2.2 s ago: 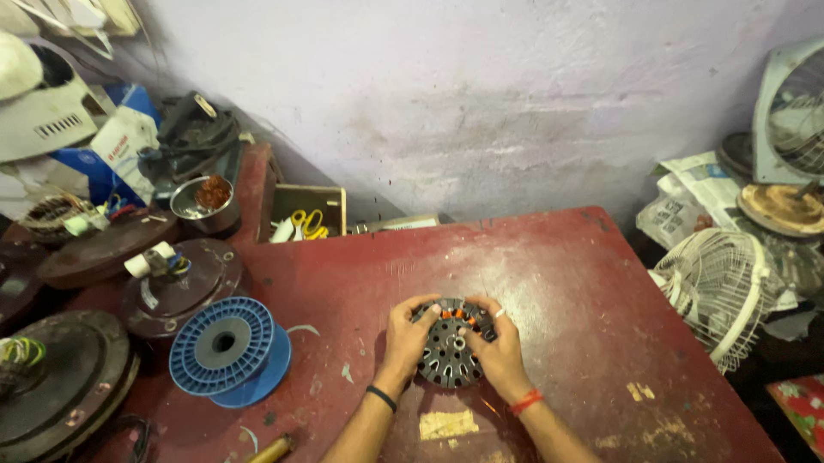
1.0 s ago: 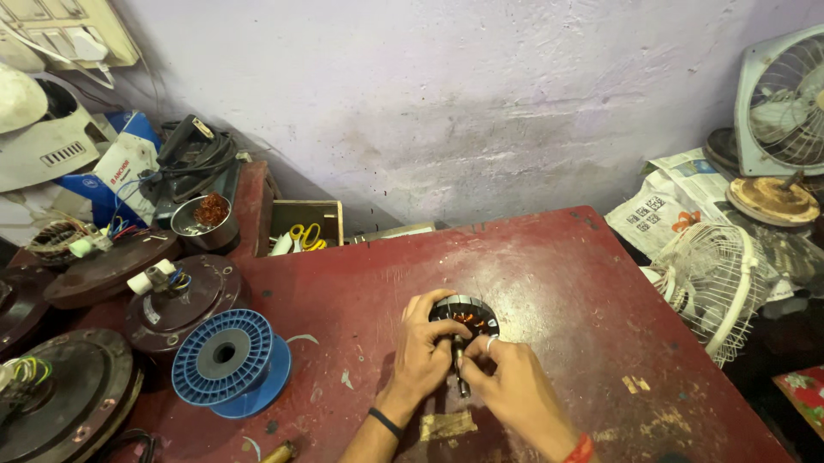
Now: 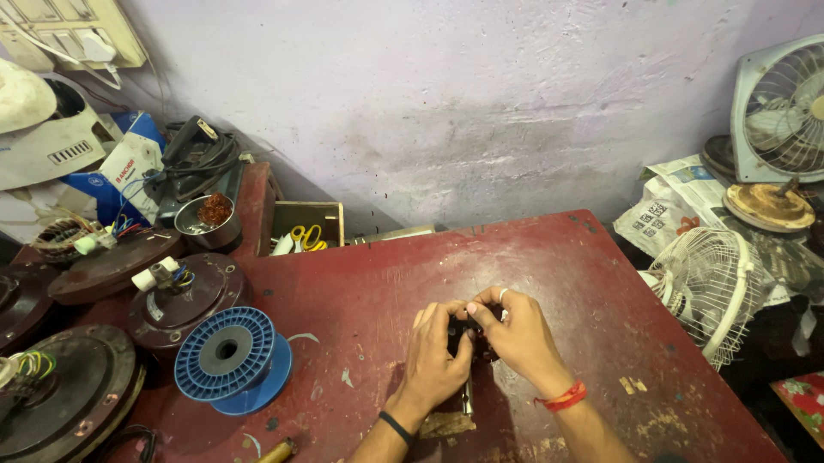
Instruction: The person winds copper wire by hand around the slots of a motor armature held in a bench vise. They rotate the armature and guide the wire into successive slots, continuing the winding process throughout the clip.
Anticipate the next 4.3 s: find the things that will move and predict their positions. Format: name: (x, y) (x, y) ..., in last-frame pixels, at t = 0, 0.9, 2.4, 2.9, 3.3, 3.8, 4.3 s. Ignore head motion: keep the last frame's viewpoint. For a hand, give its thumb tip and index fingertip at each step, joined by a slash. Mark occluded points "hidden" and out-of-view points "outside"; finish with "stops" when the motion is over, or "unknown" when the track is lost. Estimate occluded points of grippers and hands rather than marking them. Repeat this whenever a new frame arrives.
left hand: (467, 333)/(464, 308) (472, 331)/(474, 312) (479, 343)/(474, 325) (472, 345)/(473, 323) (462, 327)/(459, 304) (451, 320)/(452, 306) (457, 321)/(456, 310)
right hand: (474, 307)/(475, 311) (486, 363)/(485, 369) (506, 320)/(504, 323) (487, 368)/(481, 371) (480, 387)/(478, 388) (485, 319)/(494, 293) (469, 322)/(470, 303)

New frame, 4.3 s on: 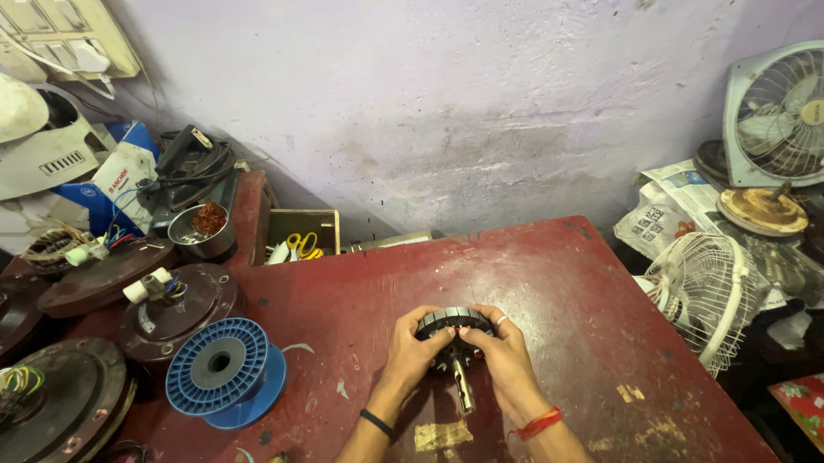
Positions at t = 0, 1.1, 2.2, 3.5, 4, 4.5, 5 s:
left hand: (451, 331)/(450, 319) (446, 333)/(447, 330) (461, 338)/(461, 311) (457, 334)/(458, 309) (450, 329)/(456, 322) (447, 323)/(464, 317) (453, 327)/(467, 319)
right hand: (464, 332)/(465, 312) (460, 335)/(464, 317) (469, 353)/(467, 355) (476, 351)/(475, 347) (469, 347)/(470, 341) (458, 347)/(459, 338) (466, 354)/(466, 337)

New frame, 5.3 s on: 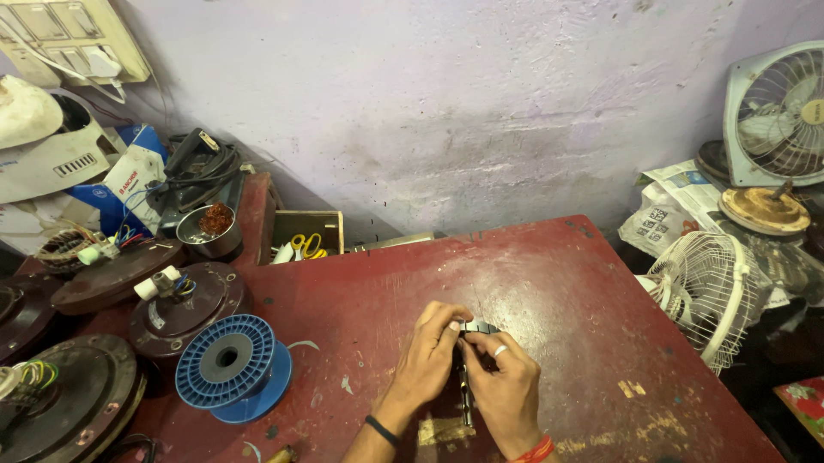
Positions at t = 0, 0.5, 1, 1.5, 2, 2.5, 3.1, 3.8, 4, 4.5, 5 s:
left hand: (453, 322)/(466, 317) (454, 326)/(470, 320) (450, 321)/(457, 325) (462, 332)/(461, 322) (462, 344)/(463, 323) (459, 347)/(464, 324) (463, 352)/(469, 329) (460, 350)/(464, 335) (459, 350)/(462, 338) (453, 340)/(450, 332) (432, 314)/(441, 305)
right hand: (465, 346)/(466, 334) (466, 346)/(468, 333) (466, 352)/(467, 335) (480, 356)/(482, 346) (483, 354)/(485, 342) (483, 371)/(486, 363) (475, 372)/(483, 365) (485, 361)/(485, 348) (487, 377)/(487, 367) (480, 420)/(473, 423) (478, 324)/(484, 304)

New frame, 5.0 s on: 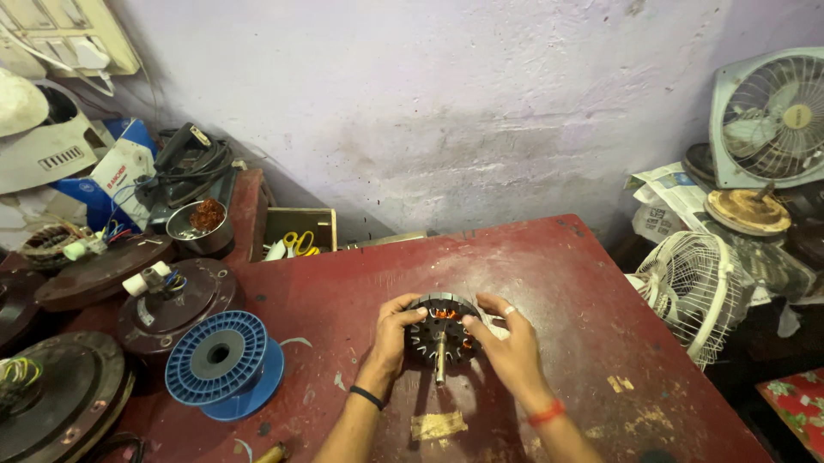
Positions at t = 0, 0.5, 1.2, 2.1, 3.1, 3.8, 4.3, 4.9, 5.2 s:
round slotted motor armature with shaft and copper windings: (443, 331) (439, 332) (438, 343) (440, 341) (450, 364) (463, 373) stops
left hand: (424, 311)/(432, 302) (432, 306)/(433, 303) (427, 311)/(427, 315) (429, 320)/(430, 305) (446, 341)/(437, 327) (454, 360)/(460, 333) (468, 370)/(466, 343) (458, 365)/(460, 347) (455, 366)/(465, 352)
right hand: (469, 319)/(475, 300) (453, 308)/(449, 307) (443, 311)/(443, 314) (449, 332)/(459, 333) (459, 366)/(456, 370) (478, 335)/(480, 337) (487, 357)/(488, 355) (488, 361)/(489, 360) (480, 368)/(483, 370)

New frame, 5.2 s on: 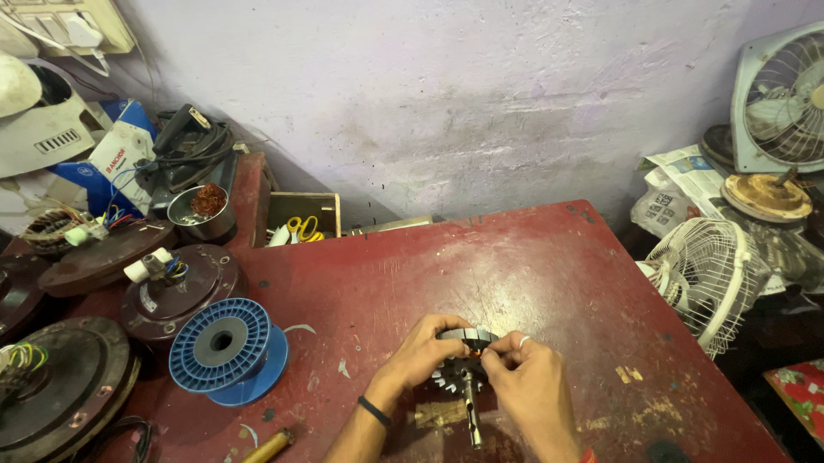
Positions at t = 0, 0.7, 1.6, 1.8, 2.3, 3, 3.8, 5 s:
round slotted motor armature with shaft and copper windings: (466, 360) (455, 352) (448, 348) stops
left hand: (463, 351)/(473, 338) (438, 326)/(440, 313) (439, 314)/(441, 322) (439, 313)/(441, 317) (435, 313)/(440, 321) (434, 321)/(432, 309) (435, 314)/(437, 314) (427, 315)/(437, 313)
right hand: (489, 354)/(491, 357) (483, 379)/(482, 381) (457, 331)/(452, 321) (458, 330)/(451, 320) (451, 317)/(448, 302) (449, 319)/(446, 309) (448, 314)/(444, 313) (443, 310)/(445, 317)

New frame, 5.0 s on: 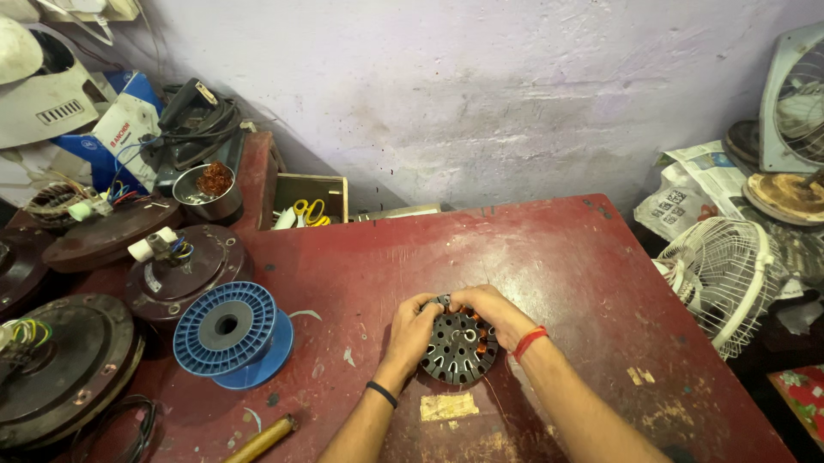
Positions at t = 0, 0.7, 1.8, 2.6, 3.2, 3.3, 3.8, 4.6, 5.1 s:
round slotted motor armature with shaft and copper windings: (457, 340) (458, 341) (454, 339) (456, 342) (462, 332) (463, 315) (477, 318) (482, 318) (480, 326)
left hand: (437, 307)/(446, 305) (442, 305)/(446, 305) (443, 306)/(445, 300) (442, 305)/(442, 300) (454, 299)/(454, 289) (456, 297)/(454, 281) (467, 328)/(469, 306) (473, 333)/(471, 304) (460, 344)/(483, 315)
right hand: (454, 302)/(455, 309) (452, 303)/(455, 305) (459, 304)/(460, 305) (457, 304)/(460, 304) (474, 297)/(471, 294) (476, 296)/(473, 288) (498, 333)/(512, 316) (484, 347)/(481, 346) (491, 300)/(490, 300)

